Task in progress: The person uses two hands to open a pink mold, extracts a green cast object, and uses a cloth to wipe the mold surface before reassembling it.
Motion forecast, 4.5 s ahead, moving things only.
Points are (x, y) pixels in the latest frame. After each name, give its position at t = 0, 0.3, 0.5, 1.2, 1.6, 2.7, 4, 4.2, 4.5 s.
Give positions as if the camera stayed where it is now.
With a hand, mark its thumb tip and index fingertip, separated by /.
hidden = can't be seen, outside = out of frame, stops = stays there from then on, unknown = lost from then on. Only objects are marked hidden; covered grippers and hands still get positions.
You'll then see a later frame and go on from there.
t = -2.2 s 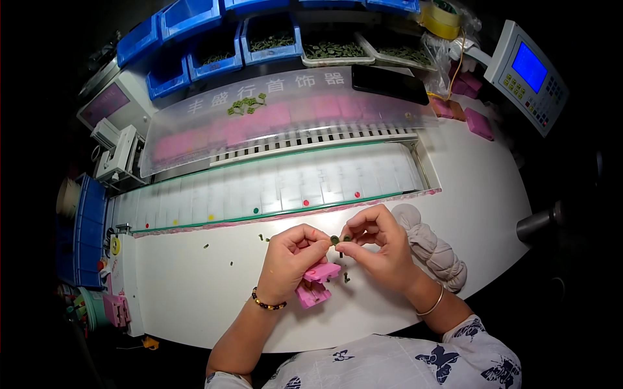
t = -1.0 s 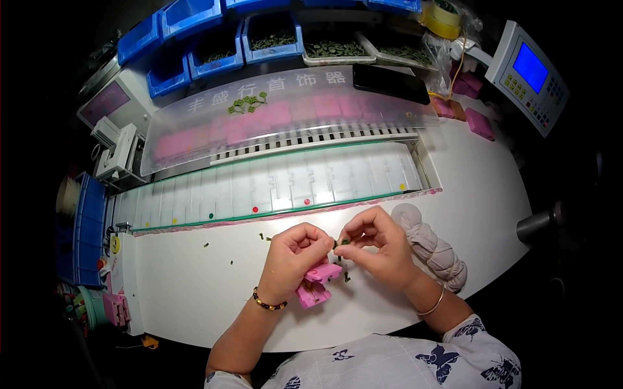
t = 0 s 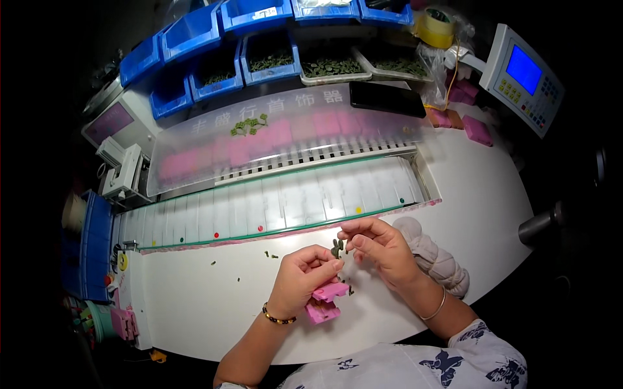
small pink rubber mold: (325, 302) (331, 291) (329, 293) (344, 265) (399, 192) (338, 278) (311, 294) (310, 317) (317, 337)
knotted beige cloth: (434, 259) (434, 259) (434, 259) (434, 259) (434, 259) (407, 237) (362, 254) (338, 296) (338, 287)
left hand: (337, 262)/(335, 265) (336, 263)/(331, 261) (335, 262)/(331, 263) (335, 233)/(327, 237) (363, 155)/(367, 161) (307, 223)/(343, 244) (280, 238)/(314, 230) (263, 254)/(297, 235) (262, 264)/(284, 223)
right hand: (354, 240)/(344, 230) (355, 237)/(341, 232) (348, 242)/(335, 236) (395, 199)/(389, 191) (403, 241)/(410, 219) (409, 257)/(410, 217) (384, 278)/(366, 247) (359, 313)/(327, 295) (345, 310)/(319, 292)

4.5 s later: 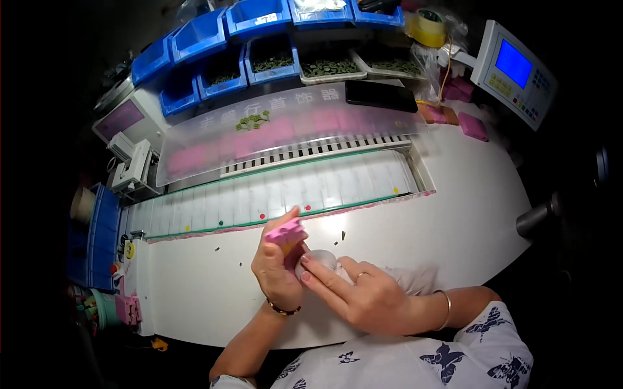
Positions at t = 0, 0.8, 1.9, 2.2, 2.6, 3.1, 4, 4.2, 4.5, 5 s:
small pink rubber mold: (289, 243) (302, 241) (217, 200) (217, 191) (156, 213) stops
knotted beige cloth: (331, 268) (432, 239) stops
green wax scraps: (338, 272) (338, 272) (338, 272) (338, 272) (294, 275) hidden hidden hidden hidden hidden
left hand: (260, 243)/(282, 208) (294, 229)/(308, 225) (229, 206)/(214, 197) (230, 198)/(213, 190) (265, 267)/(243, 236) (291, 365)/(291, 358) (271, 362)/(268, 359) (262, 361)/(255, 353) (266, 346)/(262, 335) (282, 336)/(282, 324)
right hand: (338, 292)/(314, 272) (382, 239)/(376, 210) (365, 297)/(366, 236) unknown

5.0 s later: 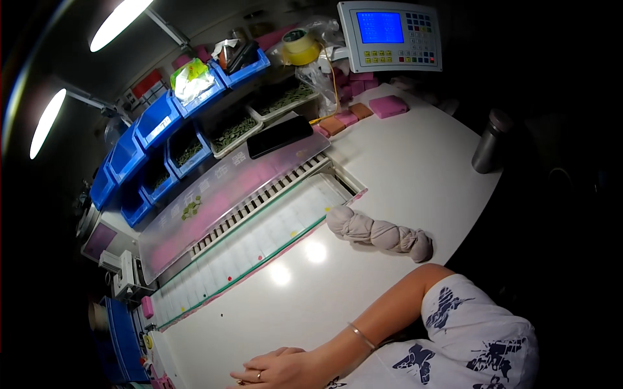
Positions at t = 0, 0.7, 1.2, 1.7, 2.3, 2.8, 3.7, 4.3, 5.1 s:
large pink rubber mold: (388, 106) (388, 106) (386, 108) (397, 115) (320, 250) (292, 315) (287, 296) (290, 308) (302, 283)
left hand: (286, 367)/(281, 356) (206, 358)/(187, 352) (275, 338)/(264, 314) (282, 335)/(269, 310) (303, 304)/(274, 266) (320, 336)/(285, 287) (334, 331)/(284, 282) (330, 326)/(292, 272) (302, 314)/(293, 266)
right hand: outside (395, 139)/(400, 118) (378, 118)/(396, 96) (395, 126)/(407, 107) (354, 283)/(324, 230) (316, 332)/(279, 301) (306, 331)/(284, 263) (316, 330)/(276, 287) (336, 292)/(295, 252)

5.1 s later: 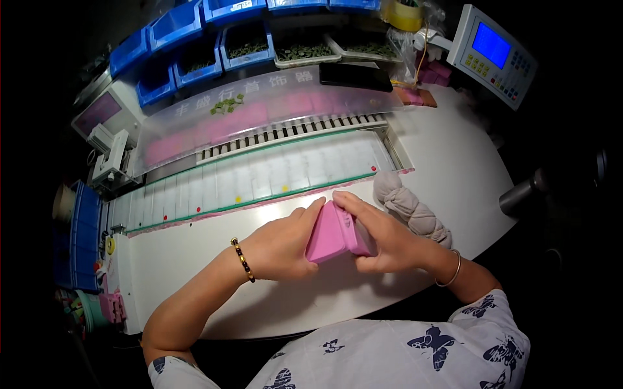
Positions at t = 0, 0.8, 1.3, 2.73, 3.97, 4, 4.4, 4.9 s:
large pink rubber mold: (337, 233) (321, 232) (298, 221) (310, 232) (313, 230) (313, 230) (311, 232) (321, 242)
large green wax cast: hidden (322, 244) (311, 223) (311, 227) (306, 237) (306, 236) (322, 240) (348, 180)
left hand: (312, 267)/(321, 211) (289, 195)/(286, 187) (253, 206)/(253, 183) (298, 213)/(296, 207) (273, 195)/(295, 201) (273, 194)/(295, 200) (263, 195)/(279, 202) (339, 283)/(334, 257)
right hand: (358, 256)/(340, 196) (342, 231)/(319, 238) (341, 222)/(330, 211) (318, 235)/(314, 203) (319, 233)/(320, 223) (320, 234)/(321, 225) (332, 245)/(335, 234) (377, 152)/(365, 147)

